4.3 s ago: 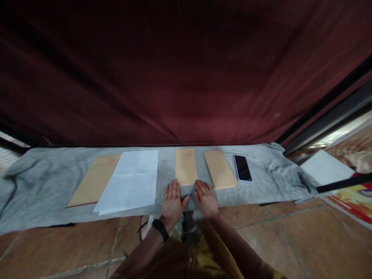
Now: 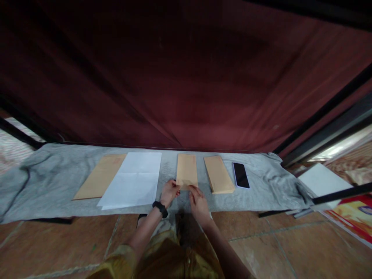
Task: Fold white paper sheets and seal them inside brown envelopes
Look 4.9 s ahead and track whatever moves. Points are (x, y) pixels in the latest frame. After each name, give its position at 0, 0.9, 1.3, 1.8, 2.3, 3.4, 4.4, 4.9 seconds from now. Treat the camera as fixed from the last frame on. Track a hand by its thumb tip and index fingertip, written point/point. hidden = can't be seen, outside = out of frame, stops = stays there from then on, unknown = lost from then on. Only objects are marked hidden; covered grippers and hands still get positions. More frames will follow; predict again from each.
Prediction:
left hand: (182, 186)/(179, 187) (189, 201)/(189, 189) (190, 205)/(187, 191) (188, 190)/(191, 182) (195, 176)/(194, 166) (189, 178)/(189, 168) (186, 206)/(188, 191) (186, 206)/(187, 189)
right hand: (190, 194)/(187, 189) (191, 201)/(187, 189) (195, 200)/(193, 189) (194, 200)/(192, 190) (195, 199)/(191, 190) (195, 199)/(191, 191) (190, 198)/(188, 187) (190, 199)/(190, 189)

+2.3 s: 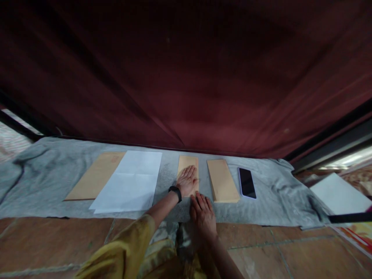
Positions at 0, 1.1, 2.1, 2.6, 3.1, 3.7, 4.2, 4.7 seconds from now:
left hand: (197, 180)/(196, 170) (190, 183)/(191, 172) (185, 215)/(188, 197) (185, 214)/(187, 196) (180, 214)/(181, 196) (179, 212)/(180, 195) (179, 211)/(180, 195) (186, 192)/(184, 186)
right hand: (195, 208)/(192, 197) (195, 208)/(192, 197) (190, 206)/(189, 193) (190, 208)/(190, 195) (196, 208)/(197, 195) (201, 197)/(198, 193) (197, 190)/(197, 187) (206, 188)/(206, 187)

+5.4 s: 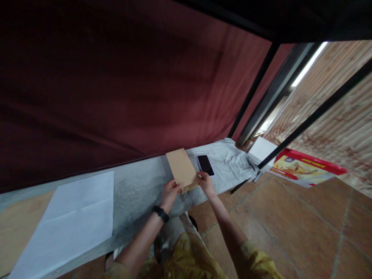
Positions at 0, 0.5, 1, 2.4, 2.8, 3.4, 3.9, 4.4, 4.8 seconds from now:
left hand: (184, 185)/(183, 183) (182, 189)/(181, 183) (182, 190)/(183, 185) (175, 176)/(178, 173) (174, 177)/(178, 173) (188, 200)/(184, 185) (183, 197)/(184, 185) (181, 193)/(183, 185) (181, 193)/(183, 185)
right hand: (198, 177)/(196, 175) (199, 180)/(197, 178) (198, 181)/(197, 177) (197, 178)/(196, 175) (196, 178)/(195, 174) (198, 180)/(197, 177) (198, 184)/(197, 181) stops

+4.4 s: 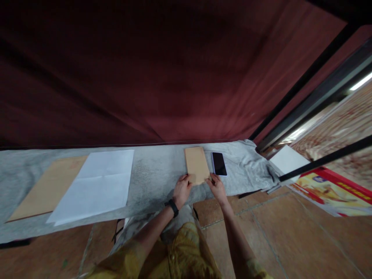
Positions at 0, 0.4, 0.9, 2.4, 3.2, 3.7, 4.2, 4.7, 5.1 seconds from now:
white paper sheet: (100, 184) (100, 184) (100, 184) (100, 184) (100, 184) (100, 184) (99, 185) (83, 181) (136, 174)
left hand: (190, 184)/(193, 177) (191, 184)/(193, 177) (190, 185)/(193, 180) (158, 197)/(158, 185) (85, 201)/(61, 197) (83, 201)/(63, 195) (76, 200)/(65, 195) (58, 197)/(51, 201) (114, 192)/(112, 194)
right hand: (207, 179)/(208, 175) (208, 181)/(208, 175) (209, 181)/(208, 176) (188, 197)/(184, 189) (171, 197)/(166, 190) (171, 198)/(165, 190) (171, 197)/(166, 190) (171, 197)/(167, 190) (174, 189)/(170, 185)

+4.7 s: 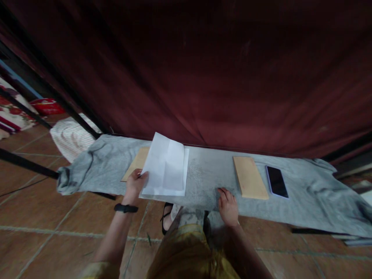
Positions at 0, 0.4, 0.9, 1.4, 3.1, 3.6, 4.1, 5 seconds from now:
white paper sheet: (165, 165) (200, 169) (211, 177) stops
left hand: (150, 172)/(145, 173) (184, 180)/(179, 180) (198, 184)/(194, 185) (202, 191)/(203, 183) (212, 187)/(211, 176) (206, 184)/(203, 174) unknown
right hand: (221, 199)/(217, 190) (227, 192)/(222, 187) (229, 190)/(227, 185) (229, 190)/(227, 181) (222, 186)/(220, 178) (224, 187)/(223, 178) (227, 181)/(227, 173) (229, 178)/(229, 180)

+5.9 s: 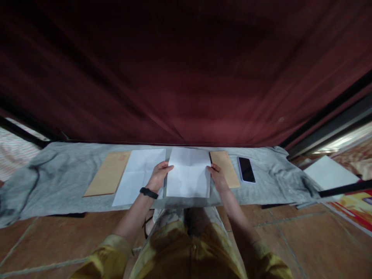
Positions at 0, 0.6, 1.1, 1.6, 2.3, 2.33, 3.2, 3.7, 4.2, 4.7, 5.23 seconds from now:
white paper sheet: (189, 170) (193, 150) (189, 181) (190, 170) (188, 173) stops
left hand: (176, 166)/(173, 166) (173, 164)/(168, 164) (173, 189)/(173, 183) (173, 182)/(170, 183) (172, 184)/(170, 179) (172, 184)/(170, 179) (173, 186)/(176, 178) (194, 185)/(194, 175) (191, 187)/(194, 175) (184, 185)/(185, 174) (182, 183)/(181, 172)
right hand: (207, 166)/(208, 168) (211, 164)/(209, 164) (208, 185)/(206, 182) (207, 178)/(206, 177) (206, 179)/(208, 174) (205, 179)/(208, 174) (205, 180)/(206, 175) (203, 179)/(204, 173) (186, 176)/(185, 171) (191, 179)/(190, 170) (197, 179)/(197, 170)

